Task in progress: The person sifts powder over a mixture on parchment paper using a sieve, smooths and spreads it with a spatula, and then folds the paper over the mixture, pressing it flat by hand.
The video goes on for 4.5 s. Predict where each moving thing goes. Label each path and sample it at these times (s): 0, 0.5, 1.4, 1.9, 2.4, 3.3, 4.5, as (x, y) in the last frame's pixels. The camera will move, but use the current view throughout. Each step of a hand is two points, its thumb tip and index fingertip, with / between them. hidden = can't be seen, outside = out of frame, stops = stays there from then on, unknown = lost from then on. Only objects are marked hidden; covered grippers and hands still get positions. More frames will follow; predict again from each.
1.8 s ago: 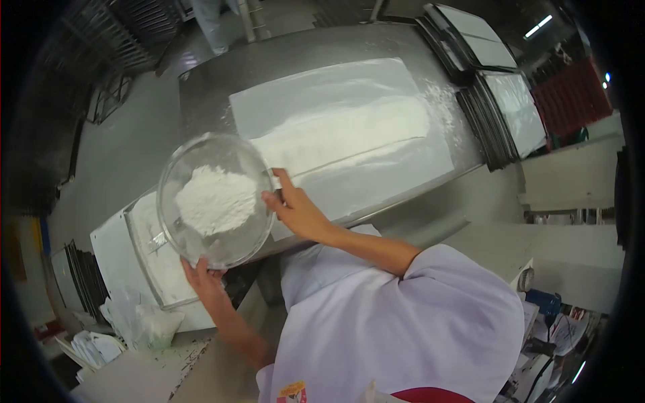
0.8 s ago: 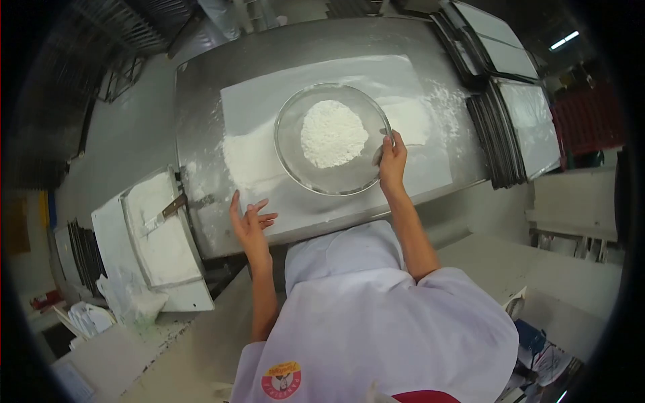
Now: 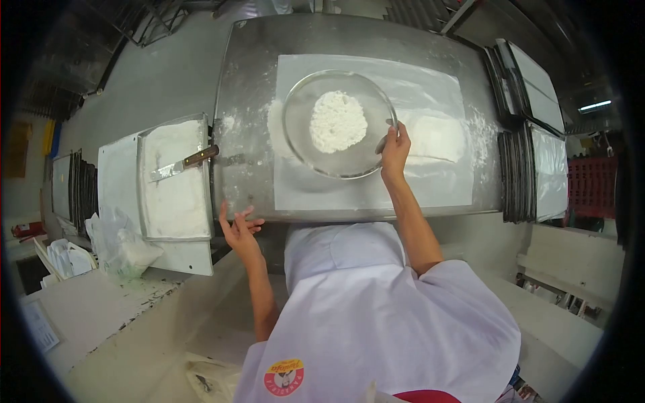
round metal sieve: (340, 124) (340, 121) (423, 137) (438, 135) (444, 133) (395, 132) (234, 147)
left hand: (235, 213)/(224, 202) (239, 210)/(229, 199) (259, 192)/(249, 178) (261, 197)/(250, 184) (256, 198)/(245, 185) (243, 203)/(234, 191) (226, 217)/(215, 220)
right hand: (393, 127)/(388, 121) (389, 130)/(383, 125) (464, 161)/(462, 154) (470, 166)/(469, 160) (475, 164)/(474, 159) (442, 149)/(438, 142) (289, 101)/(284, 99)

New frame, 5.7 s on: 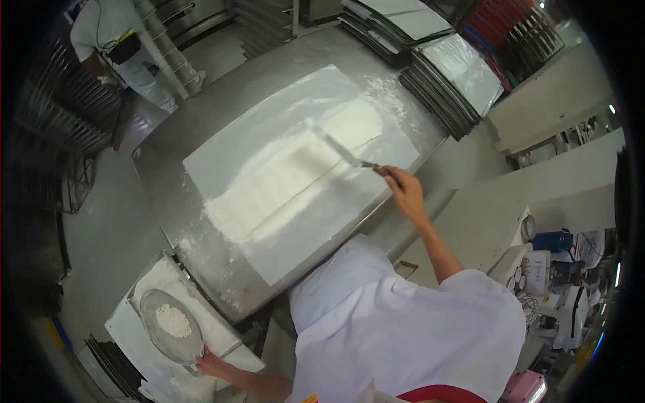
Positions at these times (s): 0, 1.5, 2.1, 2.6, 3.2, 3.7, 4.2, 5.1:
offset spatula with wooden handle: (353, 158) (344, 99) (354, 99) (358, 113) (386, 105) (351, 91) (344, 99) (285, 123)
left hand: (192, 356)/(191, 354) (252, 354)/(249, 358) (254, 349)/(252, 353) (259, 348)/(257, 351) (268, 337)/(266, 340) (274, 341)/(273, 342) (306, 343)/(305, 344) (304, 343)/(303, 343)
right hand: (385, 179)/(385, 168) (358, 83)/(354, 85) (373, 85)/(368, 83) (380, 104)/(374, 99) (406, 117)/(404, 111) (369, 75)/(365, 75) (357, 82)/(354, 84) (304, 98)/(303, 102)

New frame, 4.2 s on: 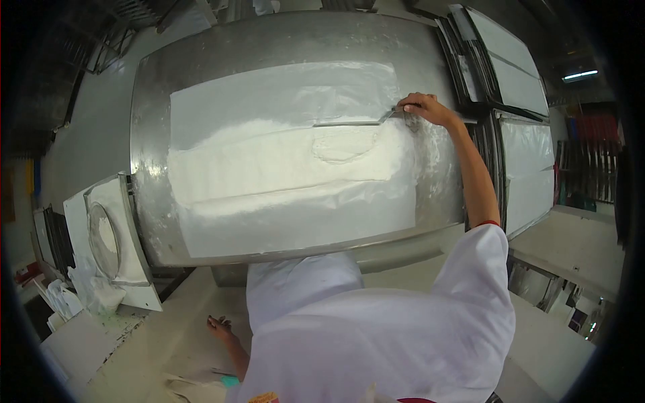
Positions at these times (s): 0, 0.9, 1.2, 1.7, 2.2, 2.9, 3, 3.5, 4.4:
offset spatula with wooden handle: (370, 123) (286, 115) (259, 122) (251, 147) (243, 126) (236, 143) (239, 160) (244, 209) (242, 199)
left hand: (208, 316)/(209, 314) (206, 314)/(208, 311) (211, 317)/(212, 316) (212, 311)/(215, 309) (204, 307)/(207, 304) (209, 310)/(212, 308) (208, 307)/(210, 305) (184, 284)/(178, 277) (229, 265)/(223, 249)
right hand: (404, 109)/(400, 108) (326, 95)/(324, 97) (293, 99)/(291, 100) (288, 130)/(284, 126) (277, 103)/(277, 104) (276, 131)/(273, 124) (279, 163)/(277, 149) (283, 225)/(280, 215) (283, 218)/(278, 209)

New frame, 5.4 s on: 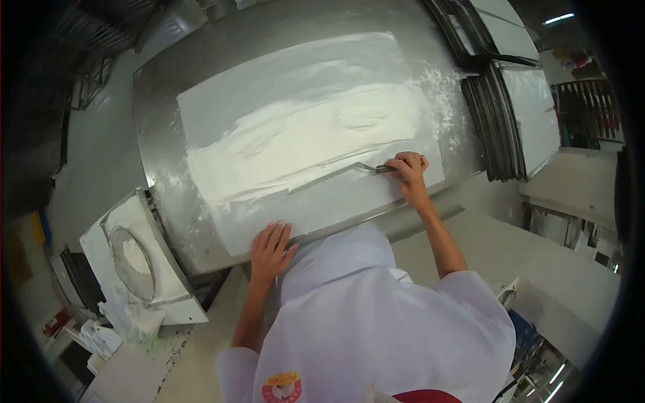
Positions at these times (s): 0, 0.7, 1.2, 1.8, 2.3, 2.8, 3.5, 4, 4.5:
offset spatula with wooden handle: (348, 168) (420, 128) (420, 126) (401, 131) (389, 132) (345, 148) (288, 168) (252, 186) (232, 197)
left hand: (293, 246)/(289, 227) (273, 236)/(268, 219) (264, 240)/(251, 223) (264, 239)/(251, 222) (263, 239)/(251, 222) (263, 240)/(252, 223) (260, 246)/(249, 229) (215, 247)/(202, 233) (217, 247)/(204, 233)
right hand: (391, 174)/(388, 164) (446, 164)/(447, 152) (442, 158)/(440, 151) (429, 166)/(426, 159) (418, 168)/(417, 161) (376, 185)/(377, 175) (316, 206)/(320, 195) (279, 221)/(285, 207) (254, 234)/(261, 220)

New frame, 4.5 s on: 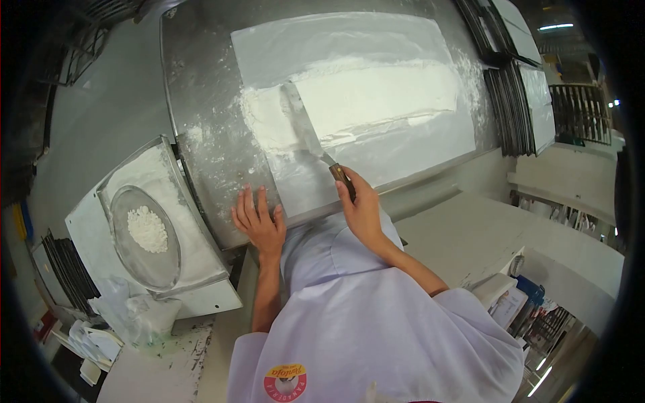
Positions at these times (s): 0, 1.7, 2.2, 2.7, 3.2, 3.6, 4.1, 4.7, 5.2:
offset spatula with wooden handle: (311, 140) (285, 152) (298, 140) (342, 131) (393, 118) (431, 108) (453, 107) (461, 103) (453, 102)
right hand: (339, 181)/(344, 167) (294, 198)/(302, 176) (303, 188)/(311, 169) (347, 174)/(353, 158) (398, 156)/(401, 144) (437, 142)/(438, 134) (460, 137)/(460, 129) (474, 131)/(472, 123) (468, 129)/(466, 120)

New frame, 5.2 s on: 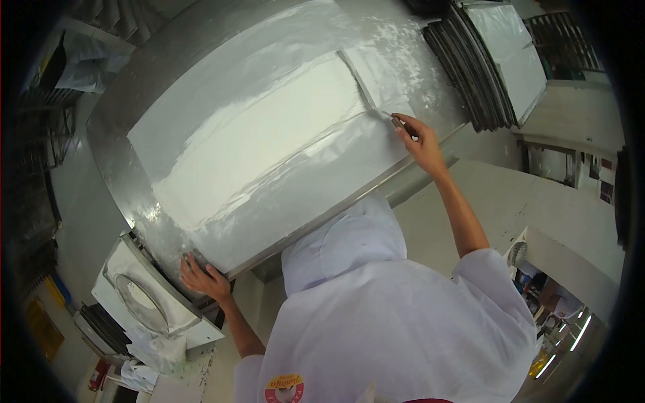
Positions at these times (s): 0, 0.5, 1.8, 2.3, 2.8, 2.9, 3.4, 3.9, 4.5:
offset spatula with wooden handle: (369, 99) (345, 116) (270, 161) (225, 194) (198, 219) (192, 225) (189, 228) (190, 225) (220, 200)
right hand: (397, 129)/(395, 115) (373, 152)/(374, 135) (297, 198)/(299, 179) (255, 230)/(253, 211) (226, 252)/(223, 235) (220, 257)/(217, 240) (211, 262)/(210, 252) (210, 256)/(207, 250) (240, 233)/(242, 223)

